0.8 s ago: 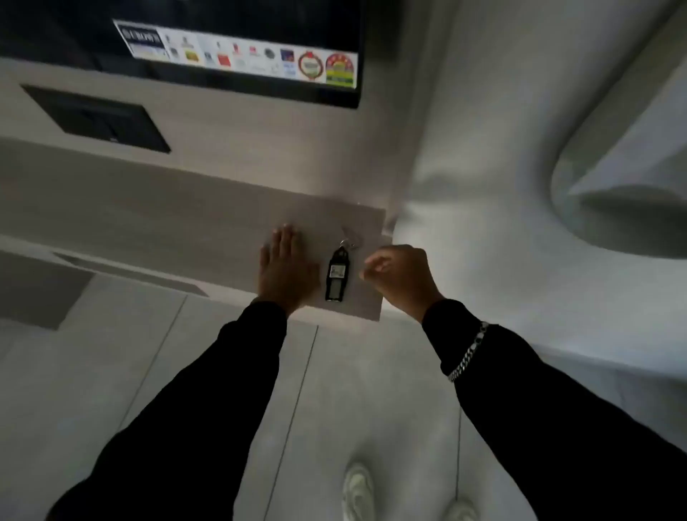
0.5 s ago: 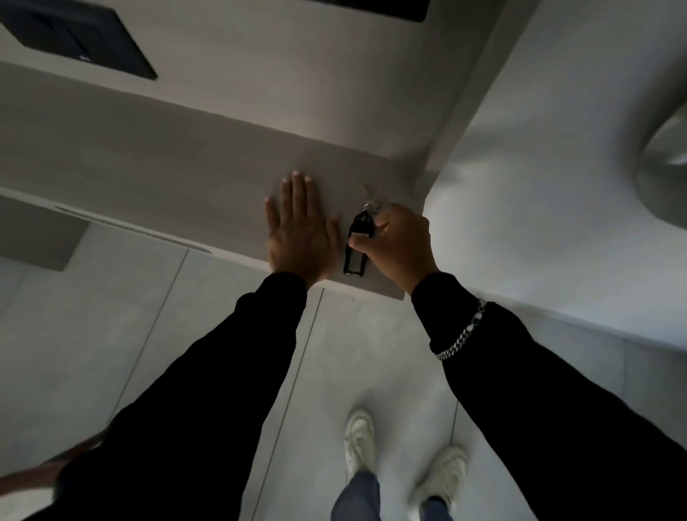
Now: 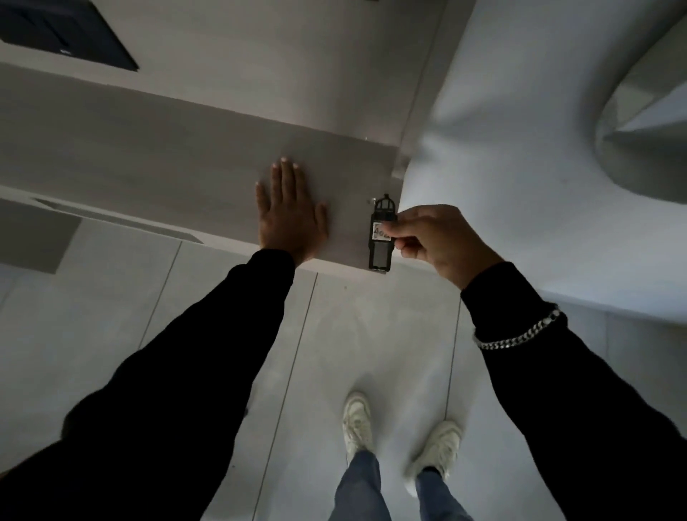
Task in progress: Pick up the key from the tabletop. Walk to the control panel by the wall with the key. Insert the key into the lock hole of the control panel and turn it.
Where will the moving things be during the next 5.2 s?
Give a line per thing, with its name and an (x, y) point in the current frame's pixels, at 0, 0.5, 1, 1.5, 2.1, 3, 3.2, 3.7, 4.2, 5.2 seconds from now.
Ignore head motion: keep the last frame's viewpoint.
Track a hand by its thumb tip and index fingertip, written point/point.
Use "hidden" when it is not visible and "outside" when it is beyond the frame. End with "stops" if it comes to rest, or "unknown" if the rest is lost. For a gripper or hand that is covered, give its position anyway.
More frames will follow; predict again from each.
key with black numbered tag: (381, 231) outside outside outside hidden hidden hidden hidden hidden hidden
left hand: (322, 203)/(294, 169) outside outside outside unknown
right hand: (384, 227)/(387, 228) outside outside outside unknown

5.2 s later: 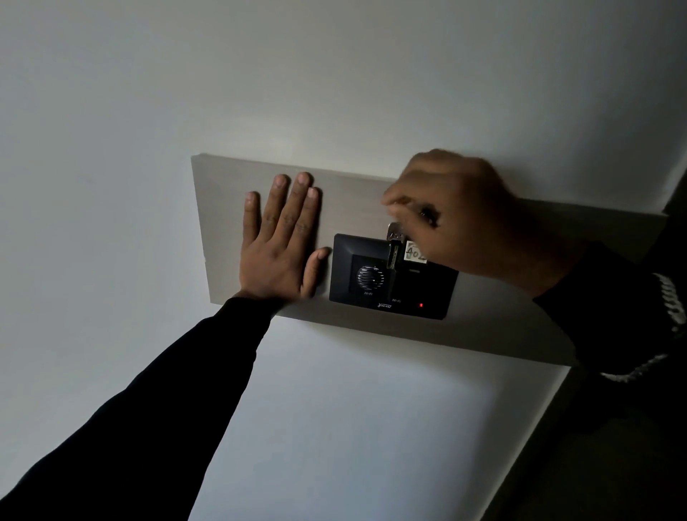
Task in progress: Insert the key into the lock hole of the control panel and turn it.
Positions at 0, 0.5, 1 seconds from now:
right hand: (400, 201)/(393, 203) (424, 211)/(423, 208) (426, 222)/(423, 223)

